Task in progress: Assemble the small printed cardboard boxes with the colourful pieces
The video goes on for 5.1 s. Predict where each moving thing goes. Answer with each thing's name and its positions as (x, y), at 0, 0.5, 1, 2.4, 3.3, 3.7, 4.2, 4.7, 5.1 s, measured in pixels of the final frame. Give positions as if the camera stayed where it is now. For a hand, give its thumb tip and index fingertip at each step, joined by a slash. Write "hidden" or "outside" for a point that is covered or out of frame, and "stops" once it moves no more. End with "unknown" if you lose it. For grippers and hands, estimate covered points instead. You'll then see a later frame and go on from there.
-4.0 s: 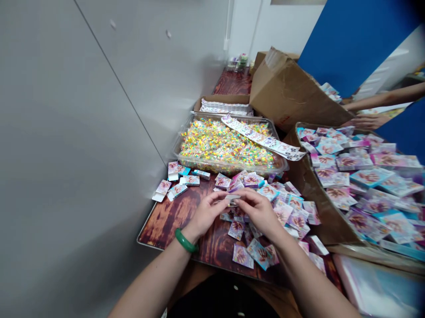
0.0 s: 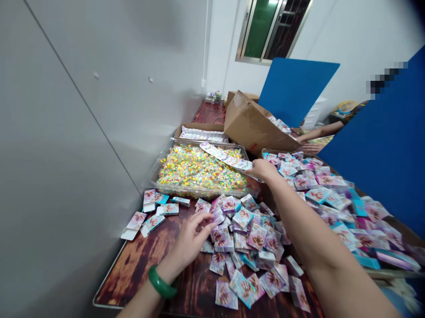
white printed sticker strip: (227, 158) (217, 208) (216, 238) (209, 231) (228, 231) (239, 222) (226, 221) (210, 257) (208, 264)
small packet of colourful pieces: hidden hidden hidden hidden hidden (185, 174) (220, 224) (212, 257) (208, 265)
left hand: (215, 223)/(217, 219) (223, 209)/(217, 190) (218, 238)/(207, 195) (212, 221)/(208, 226) (198, 186)/(195, 186) (193, 177)/(188, 175) (221, 227)/(222, 212) (197, 235)/(197, 225) (160, 233)/(161, 223)
right hand: (246, 173)/(254, 171) (237, 243)/(242, 221) (223, 223)/(221, 225) (218, 229)/(212, 218) (231, 232)/(230, 234) (240, 222)/(238, 223) (229, 219)/(229, 224) (211, 253)/(215, 261) (208, 262)/(208, 267)

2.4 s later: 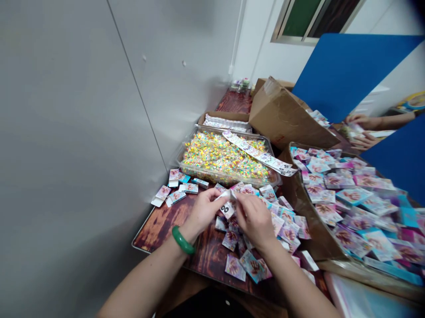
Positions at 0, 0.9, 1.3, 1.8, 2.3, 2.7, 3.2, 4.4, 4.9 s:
small blue printed box: (175, 197) (175, 197) (175, 197) (175, 197) (175, 197) (181, 196) (211, 206) (221, 215) (216, 221)
white printed sticker strip: (227, 206) (245, 209) (256, 204) (244, 199) (225, 229) (222, 233) (225, 217) (226, 211) hidden
small packet of colourful pieces: hidden hidden (207, 156) (238, 201) (227, 229) (223, 234) (225, 217) hidden hidden
left hand: (231, 197)/(226, 202) (218, 169)/(215, 168) (214, 160)/(210, 157) (239, 204)/(240, 192) (214, 209)/(215, 201) (182, 203)/(182, 196) (211, 204)/(212, 199) (219, 213)/(223, 214) (217, 221)/(221, 216)
right hand: (236, 206)/(230, 195) (248, 210)/(246, 213) (258, 203)/(255, 205) (247, 198)/(246, 203) (226, 224)/(229, 232) (223, 231)/(223, 236) (228, 219)/(225, 217) (230, 217)/(224, 218) (220, 221)/(219, 212)

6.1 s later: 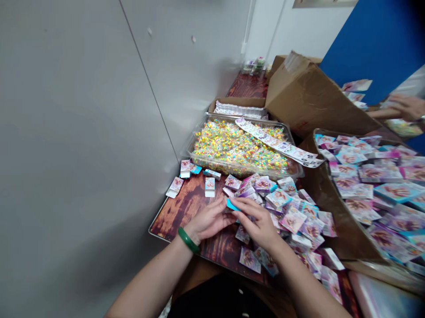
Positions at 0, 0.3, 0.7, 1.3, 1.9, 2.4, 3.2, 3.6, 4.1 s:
small blue printed box: (232, 205) (231, 210) (235, 209) (232, 206) (236, 204) (250, 204) (250, 213) (295, 211) (314, 209)
left hand: (228, 200)/(234, 200) (230, 199)/(235, 201) (232, 198)/(235, 200) (233, 198)/(236, 201) (234, 193)/(237, 197) (249, 202)/(251, 202) (261, 226)/(254, 216) (251, 199)/(253, 199) (249, 202)/(248, 204)
right hand: (236, 212)/(228, 203) (235, 213)/(227, 206) (233, 213)/(231, 208) (239, 211)/(233, 209) (242, 217)/(235, 207) (257, 203)/(254, 204) (263, 215)/(267, 217) (306, 204)/(302, 202) (278, 149)/(283, 146)

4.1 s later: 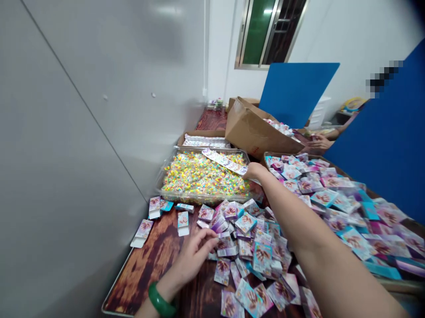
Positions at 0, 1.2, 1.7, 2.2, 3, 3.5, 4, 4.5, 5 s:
small blue printed box: (183, 223) (183, 223) (183, 223) (183, 223) (183, 223) (183, 223) (183, 223) (184, 225) (203, 252)
white printed sticker strip: (226, 162) (233, 221) (235, 218) (229, 234) (232, 246) (237, 230) (221, 249) (216, 275) (218, 248)
small packet of colourful pieces: hidden hidden hidden hidden (196, 188) (198, 190) (223, 246) (212, 277) (216, 246)
left hand: (218, 238)/(219, 240) (232, 222)/(228, 206) (228, 229)/(226, 235) (228, 240)/(225, 235) (199, 196)/(195, 196) (201, 190)/(201, 194) (218, 247)/(220, 250) (184, 226)/(186, 225) (205, 262)/(207, 243)
right hand: (240, 176)/(244, 172) (238, 225)/(238, 216) (260, 213)/(260, 201) (238, 225)/(230, 217) (232, 249)/(229, 250) (235, 231)/(234, 233) (219, 253)/(214, 249) (214, 276)/(215, 276) (220, 246)/(218, 242)

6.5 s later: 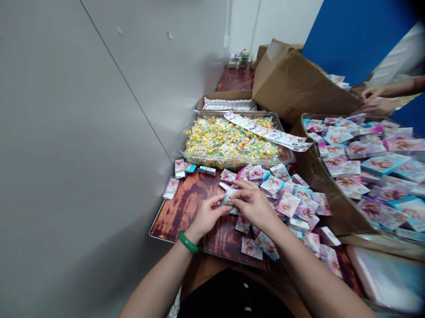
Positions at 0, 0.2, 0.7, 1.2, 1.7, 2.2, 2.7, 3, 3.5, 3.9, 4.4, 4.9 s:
small blue printed box: (228, 198) (230, 201) (230, 200) (230, 200) (231, 203) (229, 199) (226, 197) (227, 195) (226, 195) (230, 193) (256, 191) (284, 189)
left hand: (232, 209)/(230, 196) (228, 202)/(230, 198) (228, 205)/(228, 195) (225, 195)/(229, 196) (225, 198)/(226, 200) (226, 194)/(227, 194) (219, 188)/(222, 190) (221, 186)/(225, 188) (221, 184)/(225, 187) (223, 184)/(227, 185) (275, 235)/(274, 211) (338, 273)/(341, 252)
right hand: (234, 198)/(229, 201) (234, 200)/(230, 202) (235, 200)/(235, 200) (235, 205)/(228, 198) (232, 209)/(228, 202) (235, 208)/(227, 201) (232, 209)/(224, 203) (230, 198)/(231, 195) (231, 198)/(231, 200) (230, 199)/(227, 186) (291, 161)/(291, 160) (275, 145)/(284, 142)

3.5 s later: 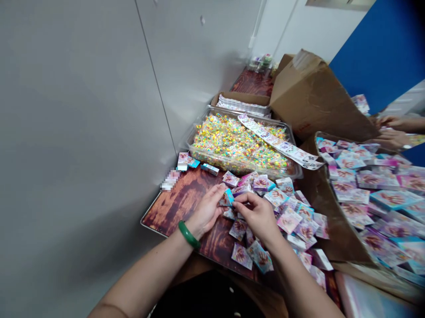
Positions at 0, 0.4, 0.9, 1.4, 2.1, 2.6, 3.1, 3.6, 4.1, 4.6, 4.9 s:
small blue printed box: (227, 198) (232, 196) (260, 199) (290, 203) stops
white printed sticker strip: hidden hidden hidden (266, 134) (266, 130) (262, 183) (253, 186) (244, 195) (240, 214) (248, 212) (260, 198)
small packet of colourful pieces: hidden hidden hidden hidden hidden hidden hidden hidden hidden (229, 143) (240, 151)
left hand: (227, 186)/(229, 189) (230, 186)/(233, 188) (292, 256)/(290, 228) (363, 315)/(368, 292) (257, 150)/(261, 161) (258, 192)/(259, 195) (237, 199)/(234, 200) (242, 195)/(237, 189) (234, 156)/(231, 161) (231, 148)/(230, 146) (241, 156)/(243, 152)
right hand: (234, 202)/(234, 204) (233, 203)/(232, 189) (302, 177)/(301, 175) (285, 157)/(294, 156) (277, 145)/(294, 146) (261, 196)/(261, 174) (276, 177)/(272, 175) (258, 191)/(250, 185) (243, 218)/(235, 212) (249, 214)/(242, 214) (263, 198)/(257, 194)

